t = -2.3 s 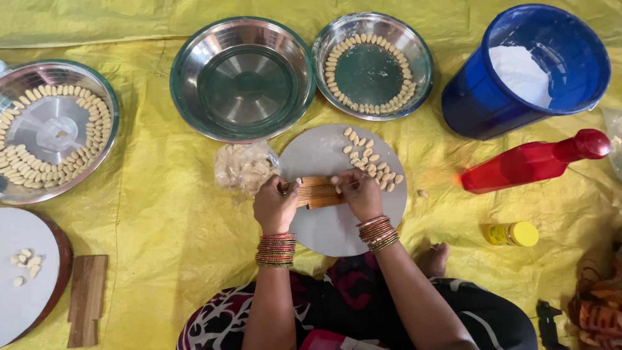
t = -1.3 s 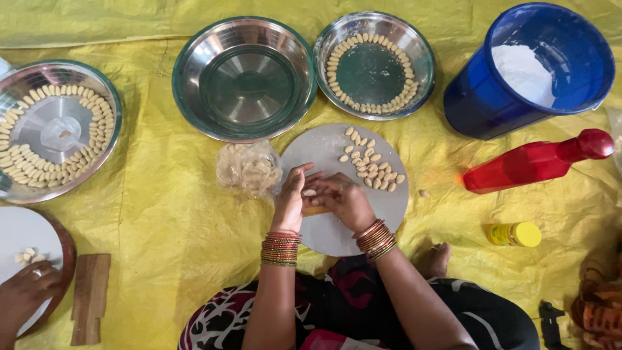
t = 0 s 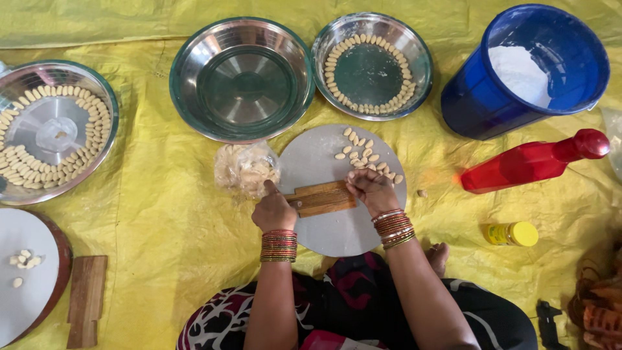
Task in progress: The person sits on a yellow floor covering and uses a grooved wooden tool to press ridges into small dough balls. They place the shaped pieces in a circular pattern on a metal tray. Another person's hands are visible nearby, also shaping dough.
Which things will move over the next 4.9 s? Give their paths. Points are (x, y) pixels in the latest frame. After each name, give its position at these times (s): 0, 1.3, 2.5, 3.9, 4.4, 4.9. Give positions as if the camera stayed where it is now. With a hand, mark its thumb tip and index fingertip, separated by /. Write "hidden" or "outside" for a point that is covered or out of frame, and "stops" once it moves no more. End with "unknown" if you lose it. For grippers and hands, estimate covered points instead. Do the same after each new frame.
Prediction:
grooved wooden tool: (315, 199) (321, 190) (318, 191) (308, 198) (307, 208) (293, 214)
left hand: (301, 202)/(266, 186) (310, 180)/(305, 174) (305, 182)/(301, 176) (292, 193)/(279, 197) (305, 198)/(295, 189) (340, 197)/(334, 185)
right hand: (355, 176)/(351, 175) (324, 188)/(324, 185) (338, 184)/(338, 179) (362, 179)/(356, 173) (394, 166)/(392, 162) (403, 175)/(404, 173)

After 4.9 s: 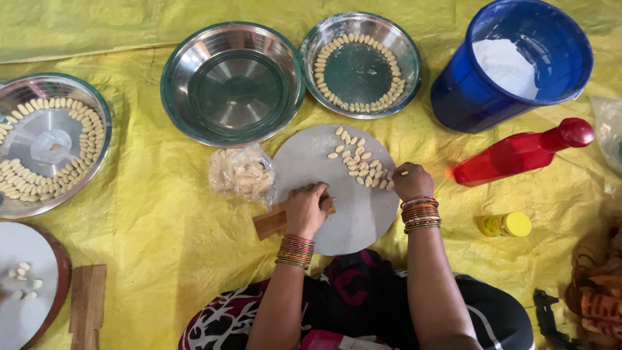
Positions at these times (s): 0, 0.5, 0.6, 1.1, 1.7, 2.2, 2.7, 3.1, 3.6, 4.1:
steel tray with a ring of dough pieces: (361, 66) (361, 66) (361, 66) (360, 70) (360, 56) (350, 166) (314, 193) (260, 184) (273, 168) (292, 169)
ridged dough piece: hidden hidden hidden hidden hidden hidden hidden hidden (399, 172) (383, 196)
left hand: (333, 200)/(327, 188) (322, 200)/(310, 183) (314, 201)/(308, 181) (322, 204)/(310, 189) (324, 202)/(310, 183) (257, 207)/(283, 185) (284, 246)/(287, 241) (278, 242)/(275, 243) (294, 230)/(286, 224) (311, 231)/(302, 217)
right hand: (396, 175)/(396, 173) (394, 172)/(395, 168) (395, 171)/(395, 165) (396, 104)/(392, 108) (411, 93)/(409, 95) (425, 180)/(418, 178) (459, 184)/(440, 186) (406, 181)/(406, 176) (412, 177)/(410, 168) (388, 203)/(384, 192)

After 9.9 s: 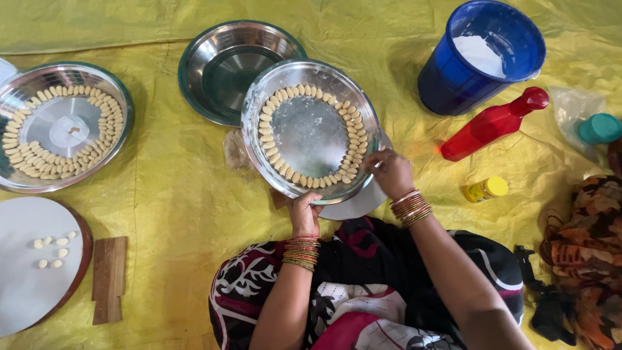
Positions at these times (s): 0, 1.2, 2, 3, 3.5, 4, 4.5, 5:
steel tray with a ring of dough pieces: (311, 131) (300, 132) stops
ridged dough piece: hidden hidden hidden hidden hidden (377, 155) (336, 165) (334, 172)
left hand: (316, 195)/(295, 184) (310, 193)/(281, 180) (308, 193)/(281, 182) (309, 193)/(289, 181) (307, 193)/(288, 181) (307, 193)/(284, 182) (308, 192)/(277, 181) (307, 192)/(291, 183)
right hand: (364, 167)/(364, 163) (391, 150)/(393, 147) (382, 154)/(384, 153) (338, 179)/(332, 175) (391, 150)/(390, 145) (377, 157)/(381, 152) (343, 167)/(336, 161) (328, 180)/(329, 176)

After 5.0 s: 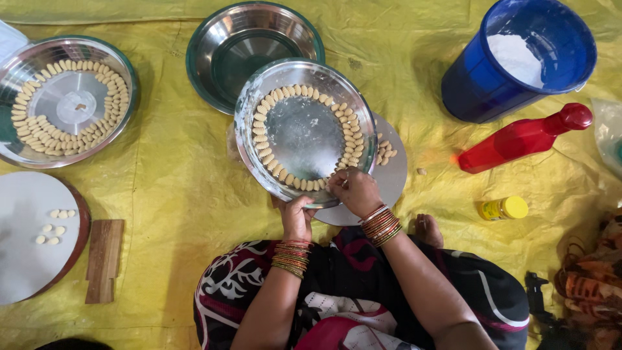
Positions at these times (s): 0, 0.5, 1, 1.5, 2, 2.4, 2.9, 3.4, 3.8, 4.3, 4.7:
right hand: (331, 188)/(333, 184) (342, 180)/(341, 179) (402, 159)/(400, 152) (391, 164)/(398, 159) (362, 166)/(361, 163) (333, 182)/(328, 180) (329, 189)/(326, 184) (355, 171)/(351, 164) (385, 165)/(387, 159) (385, 167)/(388, 162) (385, 165)/(389, 164)

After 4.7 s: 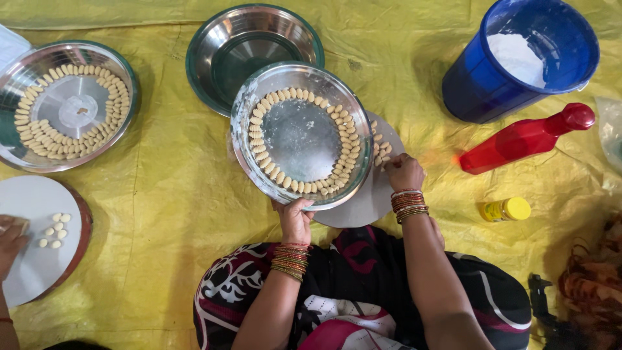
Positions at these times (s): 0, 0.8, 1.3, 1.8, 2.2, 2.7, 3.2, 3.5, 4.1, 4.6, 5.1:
ridged dough piece: hidden (383, 168) (324, 183) (319, 189) hidden hidden hidden hidden hidden hidden hidden
left hand: (307, 201)/(284, 187) (307, 202)/(286, 186) (307, 201)/(292, 187) (307, 199)/(294, 187) (309, 199)/(299, 188) (309, 201)/(284, 186) (308, 199)/(294, 190) (308, 198)/(299, 189) (307, 201)/(293, 191) stops
right hand: (387, 165)/(392, 163) (385, 167)/(387, 165) (335, 186)/(329, 180) (324, 191)/(323, 185) (335, 187)/(329, 182) (382, 162)/(380, 156) (333, 191)/(329, 189) (330, 194)/(326, 192) (333, 196)/(326, 193) (337, 190)/(330, 188) (404, 159)/(404, 152)

